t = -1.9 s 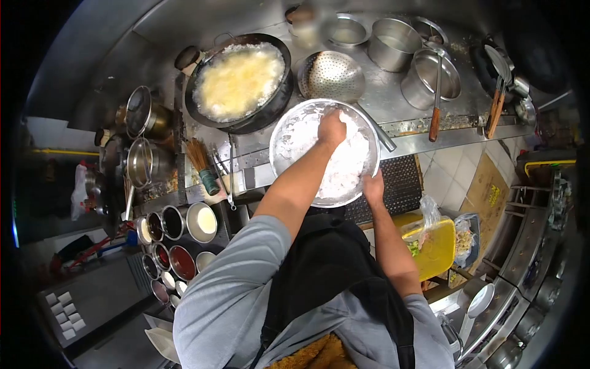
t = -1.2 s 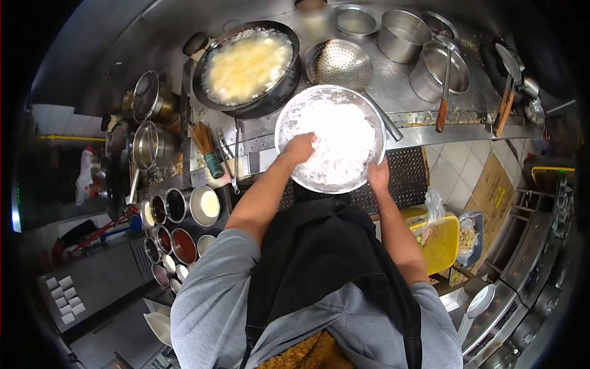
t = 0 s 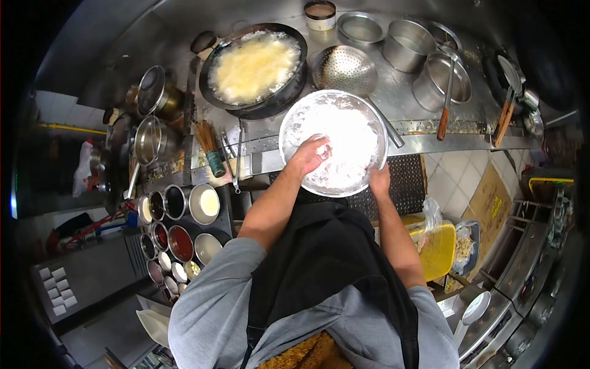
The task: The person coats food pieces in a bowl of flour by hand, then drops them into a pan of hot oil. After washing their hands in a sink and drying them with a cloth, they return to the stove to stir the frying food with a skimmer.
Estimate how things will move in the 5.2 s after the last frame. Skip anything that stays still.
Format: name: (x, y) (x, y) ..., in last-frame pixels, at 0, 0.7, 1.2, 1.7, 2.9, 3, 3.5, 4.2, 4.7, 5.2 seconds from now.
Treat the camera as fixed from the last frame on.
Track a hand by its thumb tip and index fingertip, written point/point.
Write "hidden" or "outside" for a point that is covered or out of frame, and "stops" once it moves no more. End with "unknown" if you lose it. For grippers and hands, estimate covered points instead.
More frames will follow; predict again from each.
flour-coated food piece: (323, 149) (314, 131) (243, 47) hidden hidden hidden hidden hidden hidden hidden
flour-coated food piece: hidden hidden hidden hidden (309, 102) (297, 77) hidden hidden hidden hidden
flour-coated food piece: hidden hidden hidden hidden hidden hidden hidden hidden (320, 136) (272, 32)
left hand: (324, 136)/(327, 132) (319, 103)/(322, 117) (239, 45)/(243, 39) (277, 79)/(280, 74) (315, 107)/(312, 97) (297, 79)/(293, 71) (247, 17)/(247, 12) (316, 160)/(310, 151) (323, 141)/(323, 134) (268, 33)/(269, 31)

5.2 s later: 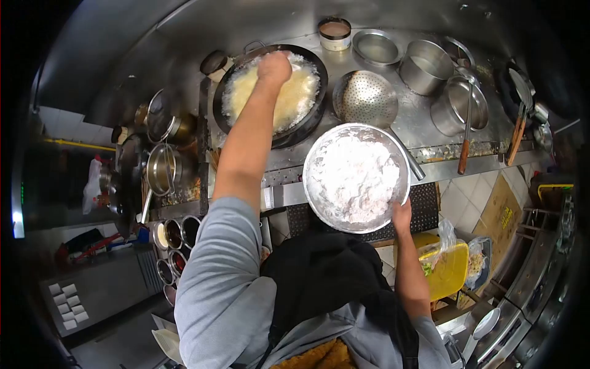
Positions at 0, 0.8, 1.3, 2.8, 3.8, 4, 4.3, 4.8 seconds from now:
flour-coated food piece: hidden hidden (355, 194) (299, 111) hidden hidden hidden hidden
flour-coated food piece: hidden hidden hidden hidden hidden (363, 195) (355, 191) (322, 104)
left hand: (288, 61)/(289, 58) (367, 204)/(370, 184) (359, 182)/(362, 174) (300, 117)/(298, 103) (375, 207)/(382, 203) (363, 198)/(368, 190) (357, 194)/(360, 186) (322, 104)/(325, 96)

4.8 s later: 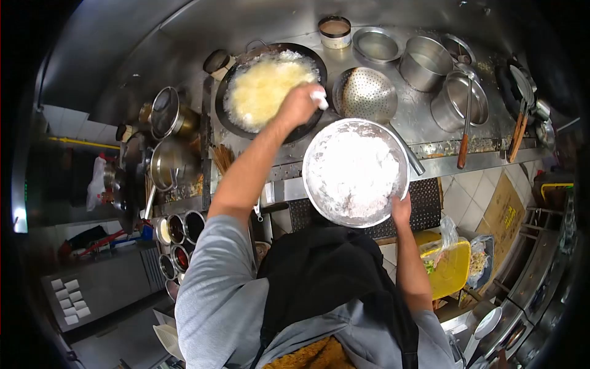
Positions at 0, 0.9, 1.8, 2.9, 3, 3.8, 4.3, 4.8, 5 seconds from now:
left hand: (320, 99)/(323, 91) (352, 148)/(354, 142) (353, 160)/(353, 153) (364, 165)/(364, 159) (363, 156)/(362, 159) (271, 44)/(275, 37) (299, 103)/(301, 94) (353, 168)/(354, 160) (347, 164)/(348, 149)

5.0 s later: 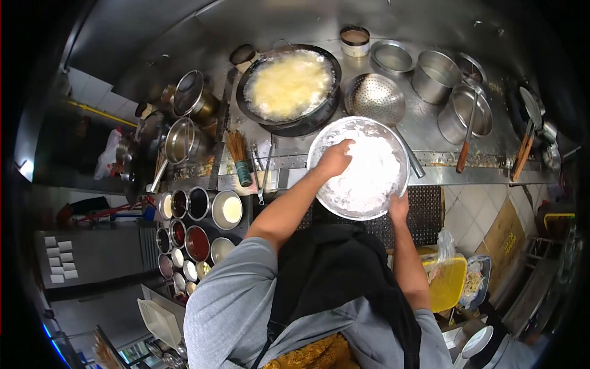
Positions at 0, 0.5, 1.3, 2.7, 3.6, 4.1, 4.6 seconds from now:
flour-coated food piece: (351, 149) (279, 88) hidden hidden hidden hidden hidden
flour-coated food piece: hidden hidden hidden (349, 165) (352, 152) (352, 148) (318, 100)
left hand: (350, 155)/(352, 141) (272, 83)/(273, 79) (362, 172)/(359, 156) (349, 151)/(352, 150) (362, 150)/(358, 151) (350, 128)/(357, 131) (366, 143)/(369, 146)

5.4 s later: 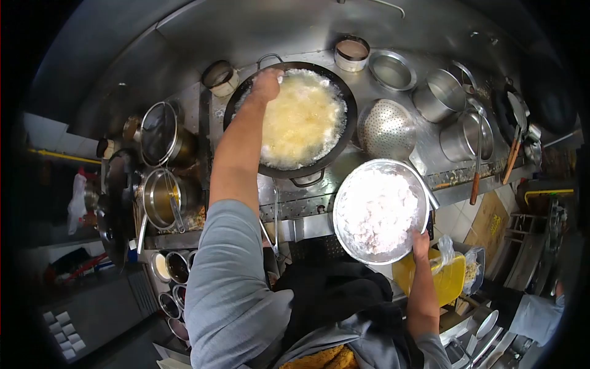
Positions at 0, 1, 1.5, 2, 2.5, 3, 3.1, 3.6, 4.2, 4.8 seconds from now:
large steel bowl of flour: (382, 211) (434, 281) (435, 349) outside outside stops
left hand: (276, 77)/(282, 71) (420, 278)/(422, 265) (463, 266)/(465, 259) (472, 299)/(473, 298) (462, 345)/(462, 344) (451, 358)/(452, 358) (450, 364)/(450, 363) (459, 368)/outside (450, 367)/(449, 368) (443, 305)/(440, 305)
right hand: (414, 228)/(414, 222) (428, 313)/(425, 305) outside/(412, 365) outside outside (455, 361)/(454, 359) outside/(449, 368) outside (452, 365)/(452, 363) (456, 347)/(461, 343)

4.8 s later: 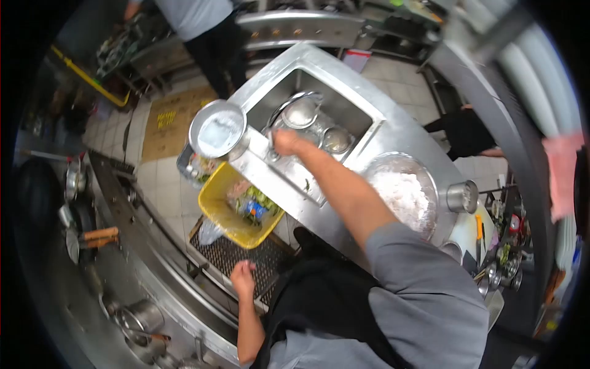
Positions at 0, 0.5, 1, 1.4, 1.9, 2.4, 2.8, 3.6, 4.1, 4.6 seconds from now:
pink cloth: (561, 175) (561, 175) (554, 124) (499, 318) (241, 288) (277, 280) (240, 322) (261, 306) (264, 269) (250, 278)
left hand: (245, 260)/(248, 259) (235, 277)/(230, 267) (235, 293)/(229, 285) (237, 297)/(241, 286) (231, 320)/(226, 301) (266, 274)/(262, 265) (283, 292)/(283, 289) (288, 306)/(295, 300) (224, 295)/(241, 273) (220, 290)/(237, 285)
right hand: (280, 142)/(271, 132) (266, 245)/(258, 224) unknown

